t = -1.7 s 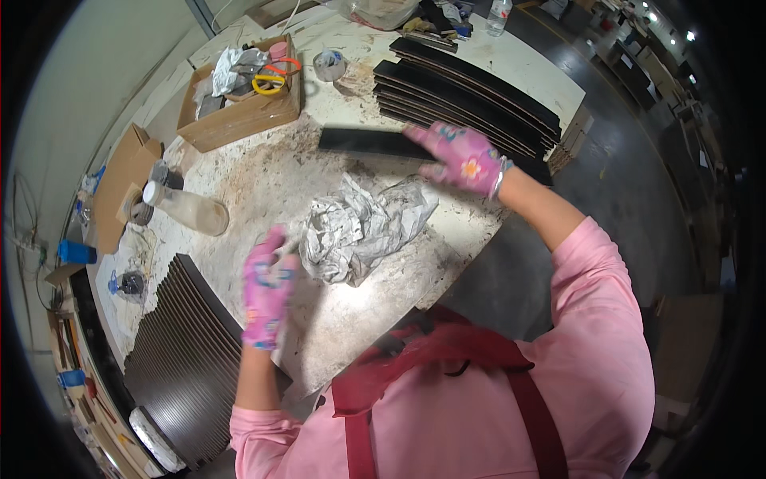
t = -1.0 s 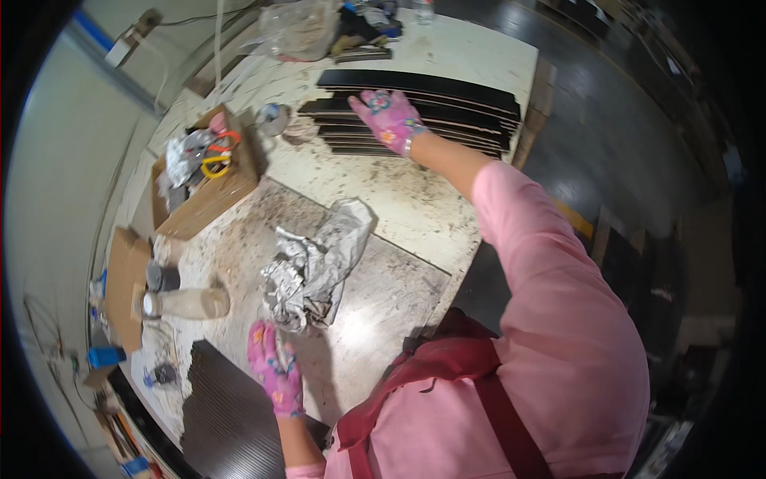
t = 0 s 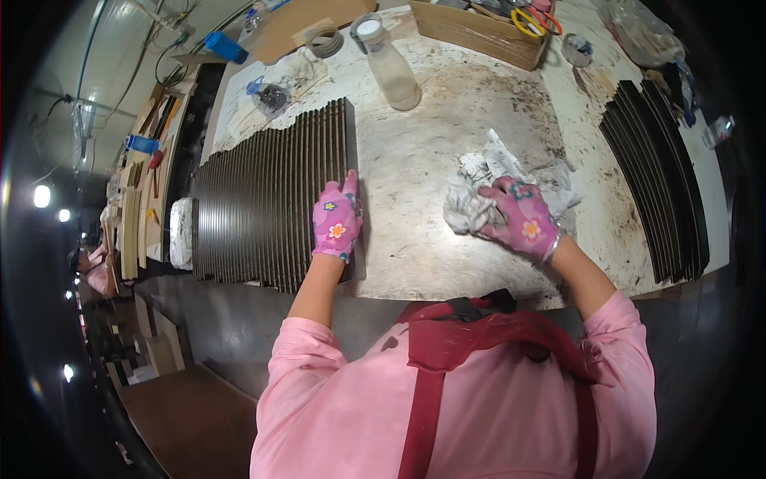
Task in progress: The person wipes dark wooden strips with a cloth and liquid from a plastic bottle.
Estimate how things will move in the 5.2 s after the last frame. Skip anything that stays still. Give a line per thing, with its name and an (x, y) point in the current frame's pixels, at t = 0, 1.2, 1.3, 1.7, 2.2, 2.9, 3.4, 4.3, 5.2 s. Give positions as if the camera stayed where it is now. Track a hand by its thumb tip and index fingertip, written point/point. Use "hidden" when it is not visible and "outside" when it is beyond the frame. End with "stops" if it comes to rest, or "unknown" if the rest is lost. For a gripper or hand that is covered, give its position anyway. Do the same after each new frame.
stained white cloth: (503, 192) (501, 194) (502, 196) (512, 193) (500, 195) (539, 180) (522, 166) (465, 219) (459, 218)
dark wooden strip: (353, 180) (364, 183) (362, 185) (366, 178) (370, 182) (416, 218) (458, 187) (463, 191) (467, 187)
dark wooden strip: hidden (352, 184) (352, 184) (354, 176) (359, 181) (358, 201) stops
left hand: (354, 206)/(350, 176) (366, 233)/(350, 205) (368, 241)/(346, 212) (365, 254)/(344, 218) (379, 273)/(362, 242) (372, 304)/(366, 281) (439, 277)/(411, 239) (435, 279)/(386, 244) (442, 264)/(417, 245)
right hand: (486, 227)/(483, 192) (480, 251)/(478, 197) (460, 251)/(455, 192) (405, 246)/(392, 211) (477, 245)/(473, 197) (548, 168)/(545, 153) (511, 182)/(518, 166) (433, 245)/(422, 235) (429, 248)/(427, 238)

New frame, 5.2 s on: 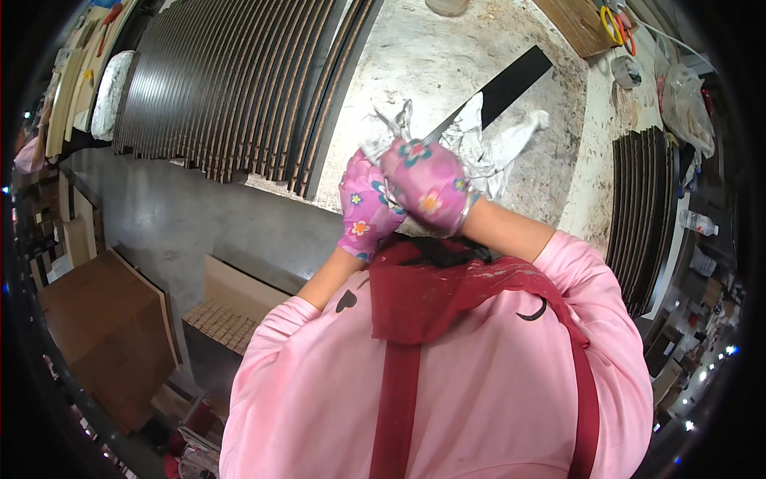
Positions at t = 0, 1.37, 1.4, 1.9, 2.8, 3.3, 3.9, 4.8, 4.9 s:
stained white cloth: (455, 150) (560, 175) (552, 167) (553, 162) (516, 183) (525, 171) (530, 184) (517, 173) (523, 180)
translucent plastic bottle with white cap: (448, 6) outside outside (490, 37) (480, 68) (503, 31) (485, 46) (484, 61) (498, 26)
dark wooden strip: (467, 120) (484, 106) stops
left hand: (413, 191)/(390, 160) outside outside (478, 57)/(481, 8) (494, 91)/(514, 91) (516, 53)/(537, 61) (499, 65)/(523, 70) (479, 65)/(513, 44) (489, 38)/(503, 9)
right hand: (405, 169)/(406, 156) (588, 185)/(593, 175) (588, 187)/(593, 180) (559, 179)/(576, 168) (525, 172)/(531, 152) (539, 167)/(546, 146) (544, 175)/(543, 146) (540, 176)/(532, 159) (546, 183)/(536, 171)

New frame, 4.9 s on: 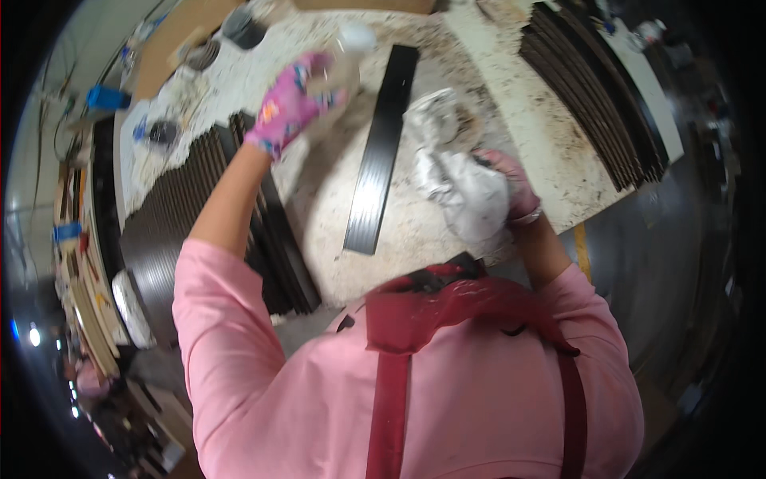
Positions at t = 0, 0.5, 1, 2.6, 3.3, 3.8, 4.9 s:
stained white cloth: (458, 174) (467, 148) (371, 175) (414, 71) (416, 71) (415, 46) (401, 61)
translucent plastic bottle with white cap: (335, 74) (283, 76) stops
left hand: (335, 94)/(323, 59) (327, 165)/(270, 140) (377, 235)/(342, 226) (376, 233)/(354, 196) stops
right hand: (479, 158)/(462, 157) (475, 130)/(463, 111) (372, 208)/(357, 191) (415, 81)/(409, 61) (413, 88)/(410, 71) (384, 51)/(393, 60) (385, 68)/(384, 64)

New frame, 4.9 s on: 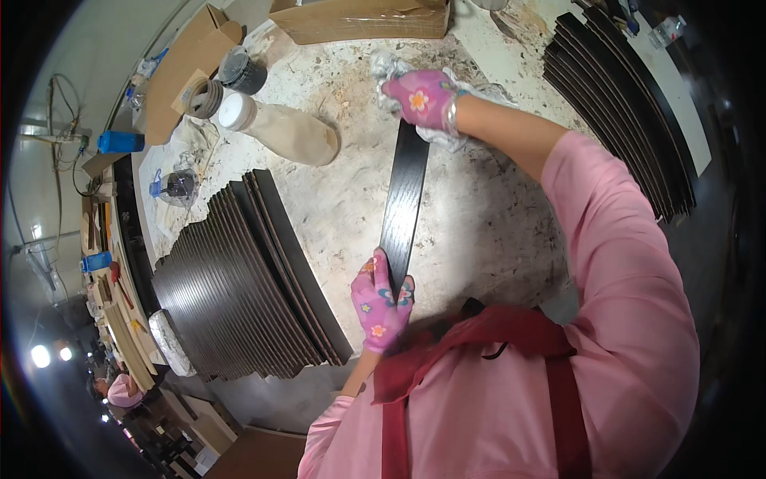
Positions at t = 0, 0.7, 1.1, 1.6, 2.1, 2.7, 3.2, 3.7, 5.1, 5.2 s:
stained white cloth: (419, 96) (396, 213) (407, 111) (425, 117) (434, 193) (451, 169) (421, 173) (391, 239) (415, 131) (396, 182)
dark wooden strip: (406, 192) (394, 236) (403, 232) (401, 229) (405, 242) (397, 217) (391, 215) (392, 210) (397, 203) (397, 206)
left hand: (408, 281)/(379, 251) (370, 290)/(415, 291) (374, 291)/(419, 293) (373, 281)/(419, 288) (377, 278)/(421, 287) (389, 289)/(359, 263) (402, 295)/(366, 279) (403, 295)/(369, 276) (402, 309)/(366, 295) (401, 307)/(366, 294)
right hand: (403, 107)/(401, 100) (378, 227)/(374, 214) (384, 115)/(383, 111) (389, 150)/(399, 140) (417, 226)/(419, 216) (434, 172)/(428, 148) (402, 205)/(398, 184) (379, 259)/(382, 247) (398, 150)/(391, 133) (381, 224)/(374, 213)

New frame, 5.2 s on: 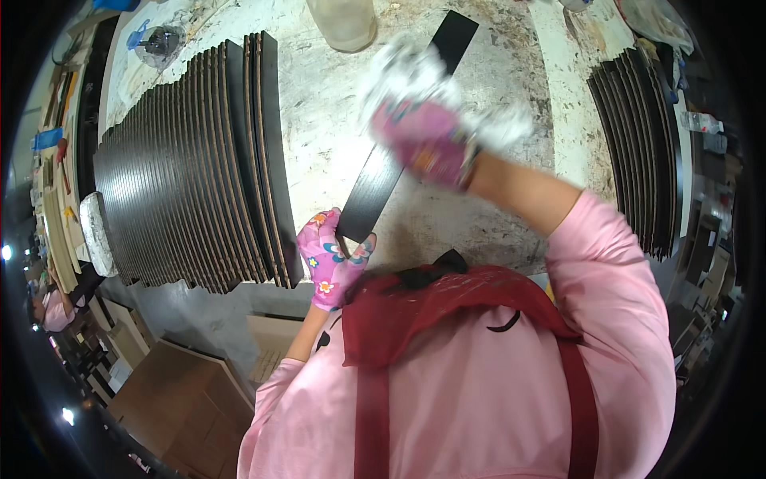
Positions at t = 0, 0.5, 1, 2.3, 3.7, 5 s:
stained white cloth: (425, 98) (411, 105) (400, 138) (516, 93) (469, 166) (469, 166)
dark wooden strip: (403, 127) (394, 141) (402, 137) (411, 127) (607, 213) (663, 168)
left hand: (370, 238)/(336, 212) (370, 230)/(338, 207) (372, 231)/(338, 209) (332, 238)/(346, 234) (578, 198)/(544, 139) (642, 196)/(629, 190)
right hand: (387, 136)/(383, 121) (375, 129)/(390, 128) (371, 174)/(367, 172) (519, 48)/(516, 43) (469, 264)/(448, 230) (670, 155)/(656, 135)

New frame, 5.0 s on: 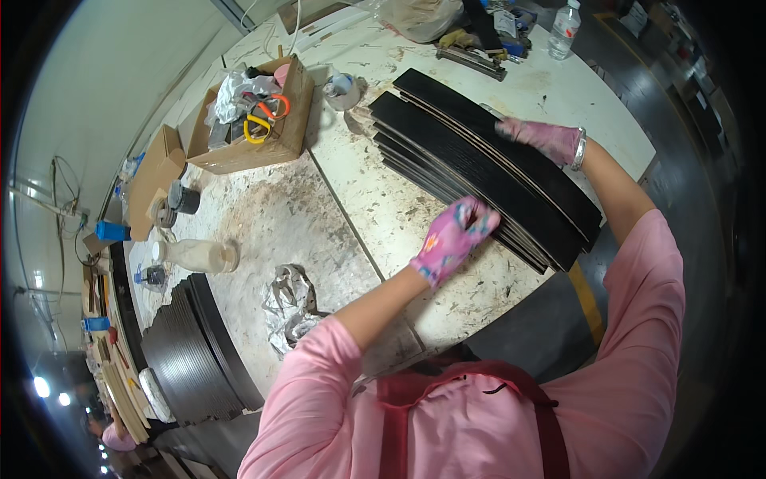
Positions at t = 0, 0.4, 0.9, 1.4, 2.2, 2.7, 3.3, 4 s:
stained white cloth: (291, 309) (291, 309) (291, 309) (302, 318) (375, 267) (311, 304) (357, 217) (285, 349)
dark wooden strip: (485, 168) (484, 157) (448, 173) stops
dark wooden strip: (225, 345) (225, 345) (225, 345) (227, 322) (301, 301) (307, 300) (316, 291) (306, 300)
left hand: (493, 216)/(480, 221) (483, 223)/(480, 220) (243, 377)/(226, 372) (255, 383)/(231, 367) (270, 352)/(255, 334) (297, 363)/(274, 350) stops
right hand: (503, 134)/(496, 124) (510, 130)/(498, 120) (340, 259)/(323, 197) (315, 344)/(283, 323) (340, 252)/(345, 230) (299, 308)/(287, 296) (320, 207)/(325, 194) (288, 348)/(279, 340)

